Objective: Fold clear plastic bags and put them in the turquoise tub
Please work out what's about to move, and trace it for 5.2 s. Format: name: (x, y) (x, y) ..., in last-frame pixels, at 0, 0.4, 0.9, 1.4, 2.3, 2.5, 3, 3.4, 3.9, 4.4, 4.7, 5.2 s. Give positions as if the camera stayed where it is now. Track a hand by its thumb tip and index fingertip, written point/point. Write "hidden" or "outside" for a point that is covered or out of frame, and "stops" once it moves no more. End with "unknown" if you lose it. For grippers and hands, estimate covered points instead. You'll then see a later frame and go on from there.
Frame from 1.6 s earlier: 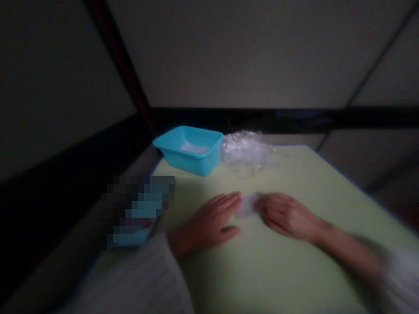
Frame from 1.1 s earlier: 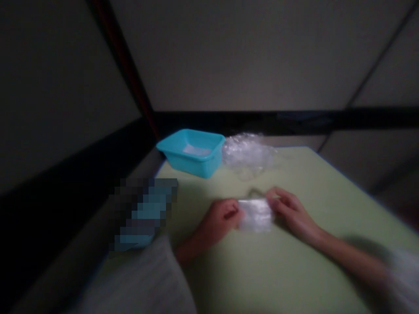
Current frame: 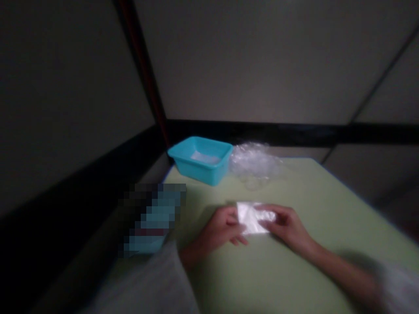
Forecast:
folded clear plastic bag: (254, 217) (254, 218) (257, 215) (257, 221) (292, 186) (294, 183) (284, 181) (280, 182) (271, 194) (271, 199) (267, 200) (262, 194)
turquoise plastic tub: (202, 160) (202, 160) (202, 160) (202, 158) (235, 171) (253, 184) (274, 204) (283, 215) (291, 225) (294, 222) (290, 220) (278, 215)
left hand: (249, 228)/(245, 222) (249, 227)/(248, 222) (228, 198)/(230, 194) (216, 182)/(217, 169) (229, 215)/(239, 218) (240, 231)/(250, 236) (257, 254)/(265, 262) (262, 272)/(268, 283) (273, 292)/(267, 297) (267, 275)/(273, 290) (262, 269)/(271, 285) (253, 257)/(269, 268)
right hand: (258, 224)/(254, 211) (258, 223)/(255, 212) (260, 219)/(257, 208) (261, 225)/(257, 216) (298, 186)/(295, 176) (304, 182)/(298, 175) (297, 183)/(300, 161) (300, 185)/(296, 192) (281, 191)/(280, 199) (278, 207)/(278, 201) (280, 204)/(272, 203) (282, 198)/(284, 209)

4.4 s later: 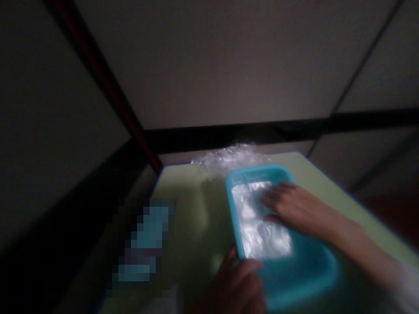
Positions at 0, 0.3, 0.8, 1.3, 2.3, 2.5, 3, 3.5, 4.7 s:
folded clear plastic bag: (259, 206) (256, 207) (249, 205) (224, 187) (189, 173) stops
turquoise plastic tub: (279, 235) (275, 234) (265, 226) (232, 193) (189, 176) stops
clear plastic bag: hidden hidden hidden hidden (250, 173) (251, 174) (264, 165) (264, 194) (253, 227)
left hand: (256, 291)/(262, 302) (250, 286)/(260, 298) (242, 276)/(257, 283) (221, 238)/(230, 239) (195, 196)/(193, 191) (195, 196)/(192, 187) (205, 208)/(205, 200) (234, 236)/(240, 220) (232, 229)/(225, 211)
right hand: (266, 214)/(266, 208) (268, 210)/(261, 209) (270, 205)/(272, 214) (277, 190)/(264, 190) (252, 203)/(246, 191) (254, 199)/(248, 187) (276, 173)/(278, 154) (266, 229)/(254, 225) (269, 215)/(267, 189)

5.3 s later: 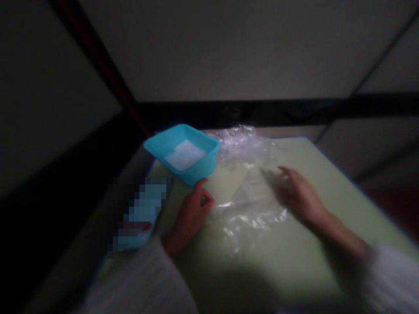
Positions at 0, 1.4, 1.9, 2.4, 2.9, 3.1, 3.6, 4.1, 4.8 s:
clear plastic bag: (250, 209) (250, 224) (252, 225) (253, 225) (252, 227) (253, 225) (263, 233) (255, 239) (255, 236)
left hand: (210, 200)/(210, 182) (232, 218)/(236, 196) (234, 228)/(239, 198) (220, 206)/(227, 197) (229, 214)/(237, 208) (244, 235)/(254, 221) (255, 249)/(260, 236) (240, 221)/(239, 199) (238, 222)/(233, 195)
right hand: (282, 189)/(276, 171) (258, 242)/(239, 223) (263, 250)/(241, 229) (263, 247)/(243, 225) (258, 217)/(250, 205) (256, 216)/(248, 199) (256, 231)/(241, 200) (254, 237)/(241, 199) (266, 223)/(257, 189)

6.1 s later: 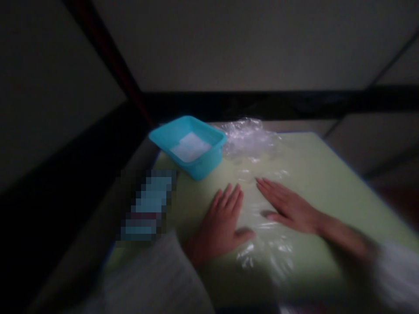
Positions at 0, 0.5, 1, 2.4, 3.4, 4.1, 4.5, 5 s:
clear plastic bag: (262, 220) (264, 218) (254, 216) (249, 214) (249, 212) (251, 214) stops
left hand: (253, 236)/(245, 196) (251, 231)/(245, 196) (240, 215)/(239, 187) outside/(287, 289) outside/(293, 307) outside outside/(295, 292) outside/(295, 301)
right hand: (267, 219)/(259, 186) (283, 198)/(280, 172) (276, 200)/(269, 174) (260, 228)/(248, 197) (278, 194)/(272, 170) (280, 187)/(275, 166) (272, 206)/(262, 177) (269, 218)/(258, 188)

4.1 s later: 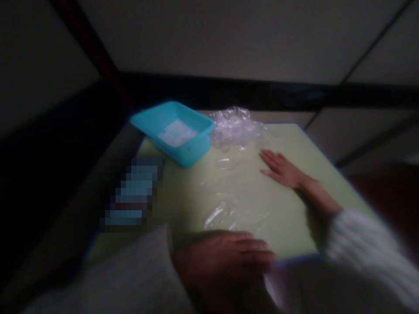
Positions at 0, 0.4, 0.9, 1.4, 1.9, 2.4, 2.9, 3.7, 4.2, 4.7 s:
left hand: outside/(278, 272) outside/(273, 255) outside/(273, 261) outside/(276, 266) (245, 266)/(260, 233) (244, 268)/(260, 236) (245, 252)/(252, 209) (224, 223)/(223, 181) (213, 224)/(215, 180) (235, 266)/(230, 235)
right hand: (264, 173)/(260, 154) (256, 188)/(248, 163) (253, 200)/(244, 173) (260, 182)/(254, 160) (245, 204)/(234, 179) (259, 183)/(251, 162) (260, 180)/(254, 160) (260, 186)/(253, 163) (260, 199)/(250, 169) unknown

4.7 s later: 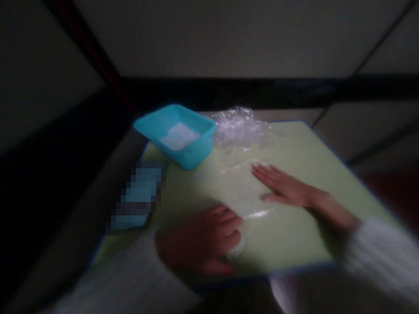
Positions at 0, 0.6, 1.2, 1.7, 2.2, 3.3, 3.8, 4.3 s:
clear plastic bag: (237, 195) (236, 191) (235, 192) (235, 190) (234, 190) (239, 202) (238, 202) (240, 204)
left hand: (238, 273)/(233, 240) (234, 229)/(232, 234) (244, 242)/(252, 215) (247, 256)/(255, 216) (246, 258)/(255, 217) (221, 176)/(223, 168) (220, 175)/(224, 165) (228, 198)/(236, 198)

